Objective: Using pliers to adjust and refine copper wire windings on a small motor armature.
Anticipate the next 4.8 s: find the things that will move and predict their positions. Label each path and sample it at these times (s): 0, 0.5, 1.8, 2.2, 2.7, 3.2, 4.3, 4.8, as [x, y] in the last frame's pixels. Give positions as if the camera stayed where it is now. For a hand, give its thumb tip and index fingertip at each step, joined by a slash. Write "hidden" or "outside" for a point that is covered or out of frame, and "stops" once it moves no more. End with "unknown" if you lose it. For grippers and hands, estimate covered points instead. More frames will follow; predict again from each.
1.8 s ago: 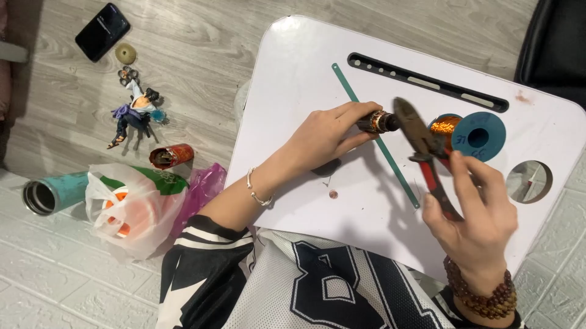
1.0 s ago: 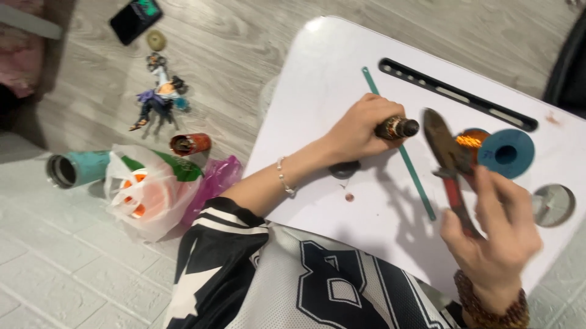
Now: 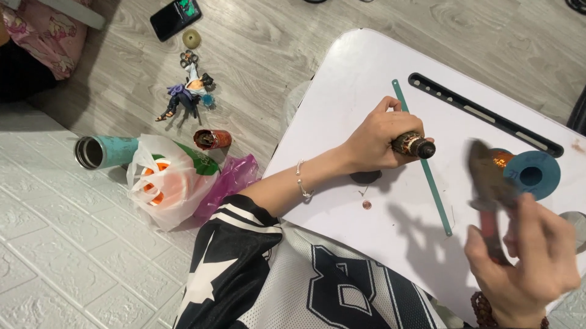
red and black handled cutting pliers: [495, 197] [469, 191] [489, 195] [461, 180] [492, 173] [502, 163] [481, 200] [502, 210]
small motor armature with copper windings: [407, 143] [405, 143] [401, 141] [402, 141] [393, 120] [419, 141] [412, 156] [414, 154]
left hand: [429, 144]/[412, 143] [431, 145]/[410, 144] [425, 138]/[404, 143] [422, 138]/[402, 144] [415, 106]/[440, 123] [420, 138]/[468, 121] [429, 162]/[419, 157] [441, 154]/[417, 156]
right hand: [479, 222]/[528, 200] [460, 211]/[495, 180] [477, 206]/[513, 173] [461, 205]/[484, 166] [457, 196]/[468, 184] [445, 177]/[448, 163] [479, 219]/[504, 195] [490, 223]/[524, 199]

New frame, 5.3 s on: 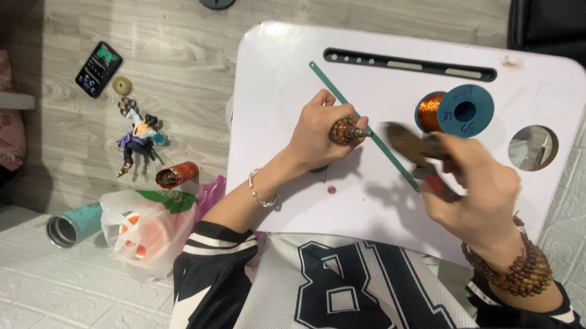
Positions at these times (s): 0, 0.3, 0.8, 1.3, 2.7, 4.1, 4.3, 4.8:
red and black handled cutting pliers: [428, 157] [428, 159] [405, 152] [441, 157] [403, 163] [416, 168] [441, 174] [397, 161]
right hand: [432, 174]/[440, 137] [432, 173]/[439, 137] [411, 162]/[421, 134] [437, 169]/[450, 138] [410, 169]/[424, 138] [407, 177]/[435, 138] [451, 172]/[462, 139] [406, 173]/[413, 136]

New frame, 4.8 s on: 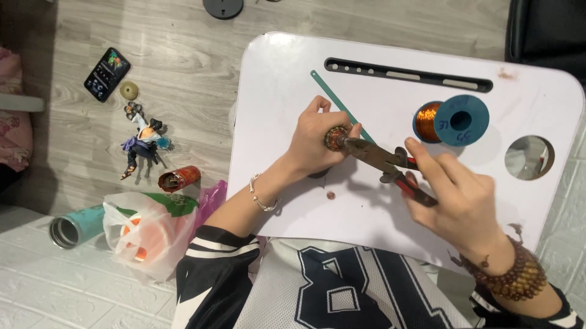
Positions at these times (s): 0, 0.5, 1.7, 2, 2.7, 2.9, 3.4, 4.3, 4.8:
red and black handled cutting pliers: [396, 166] [394, 155] [394, 169] [403, 160] [409, 165] [411, 168] [411, 174] [409, 175] [407, 172]
small motor armature with copper windings: [335, 138] [325, 154] [324, 99] [327, 102] [340, 136] [341, 139] [347, 140] stops
left hand: [357, 127]/[342, 138] [352, 130]/[335, 146] [319, 74]/[335, 91] [342, 104]/[343, 103] [371, 167]/[349, 139] [373, 169]/[342, 146] [376, 169]/[347, 149] [379, 174]/[343, 150] [377, 169]/[340, 150]
right hand: [404, 178]/[411, 142] [396, 175]/[401, 142] [389, 193]/[407, 198] [399, 194]/[421, 190] [413, 184]/[447, 193] [412, 188]/[451, 195] [442, 184]/[461, 206] [437, 184]/[459, 209] [429, 182]/[450, 198]

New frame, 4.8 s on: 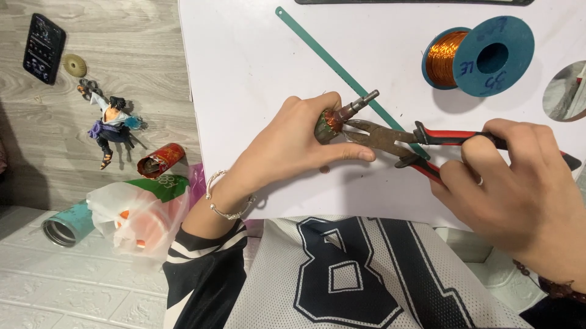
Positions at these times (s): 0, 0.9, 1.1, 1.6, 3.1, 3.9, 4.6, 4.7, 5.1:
red and black handled cutting pliers: [414, 147] [428, 130] [425, 134] [425, 137] [424, 138] [414, 128] [399, 127] stops
small motor armature with copper windings: [329, 125] [332, 107] [336, 99] [336, 98] [343, 103] [337, 96] [320, 75] stops
left hand: [374, 158]/[326, 134] [366, 125]/[352, 104] [353, 113]/[360, 83] [351, 109]/[363, 68] [354, 112]/[363, 71] [357, 103]/[362, 69] [344, 84]/[340, 44] [341, 86]/[343, 48] [341, 85]/[331, 46]
right hand: [443, 158]/[470, 178] [437, 147]/[459, 168] [423, 161]/[448, 167] [425, 171]/[448, 180] [425, 164]/[426, 107] [417, 141]/[419, 91] [404, 155]/[416, 163] [398, 157]/[419, 160] [398, 149]/[414, 160]

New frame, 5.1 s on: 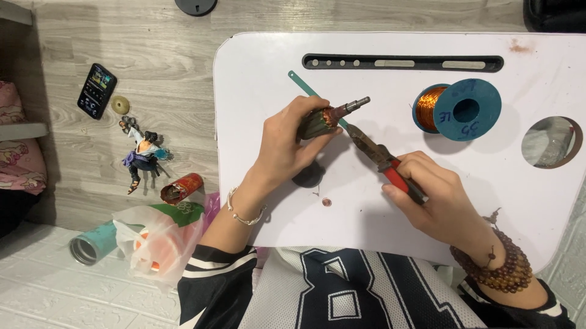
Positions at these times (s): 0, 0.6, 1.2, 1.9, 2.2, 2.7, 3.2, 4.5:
red and black handled cutting pliers: [385, 161] [378, 164] [387, 168] [390, 172] [391, 172] [391, 173] [391, 175] [386, 160]
small motor armature with copper windings: [317, 122] [320, 124] [329, 129] [335, 134] [334, 135] [335, 136] [336, 138] [315, 134]
left hand: [335, 129]/[326, 100] [334, 128]/[332, 102] [344, 132]/[345, 105] [340, 134]/[347, 112] [343, 134]/[348, 113] [341, 137]/[348, 114] [340, 130]/[349, 117] [341, 149]/[332, 113]
right hand: [384, 183]/[399, 193] [376, 187]/[389, 193] [381, 186]/[402, 198] [384, 187]/[416, 200] [383, 188]/[417, 201] [384, 189]/[417, 200] [383, 189]/[420, 202] [384, 181]/[396, 187]

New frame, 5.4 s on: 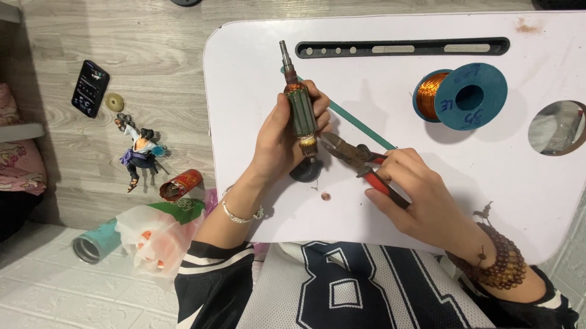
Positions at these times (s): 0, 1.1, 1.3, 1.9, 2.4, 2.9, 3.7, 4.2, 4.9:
red and black handled cutting pliers: [363, 163] [367, 176] [370, 171] [381, 158] [382, 148] [378, 151] [378, 157] [379, 159] [393, 143]
small motor armature with copper windings: [301, 111] [314, 125] [316, 123] [305, 121] [308, 125] [312, 128] [315, 132] [316, 134] [304, 122]
left hand: [279, 96]/[318, 94] [305, 122]/[325, 102] [314, 126]/[326, 111] [304, 125]/[316, 103] [344, 156]/[327, 113] [355, 157]/[313, 130] [358, 160]/[311, 132] [359, 157]/[312, 133] [289, 97]/[329, 117]
right hand: [368, 189]/[377, 192] [363, 198]/[372, 197] [370, 193]/[386, 197] [382, 178]/[386, 179] [383, 176]/[398, 162] [375, 181]/[397, 170] [386, 182]/[401, 179] [383, 177]/[403, 176] [389, 158]/[409, 169]

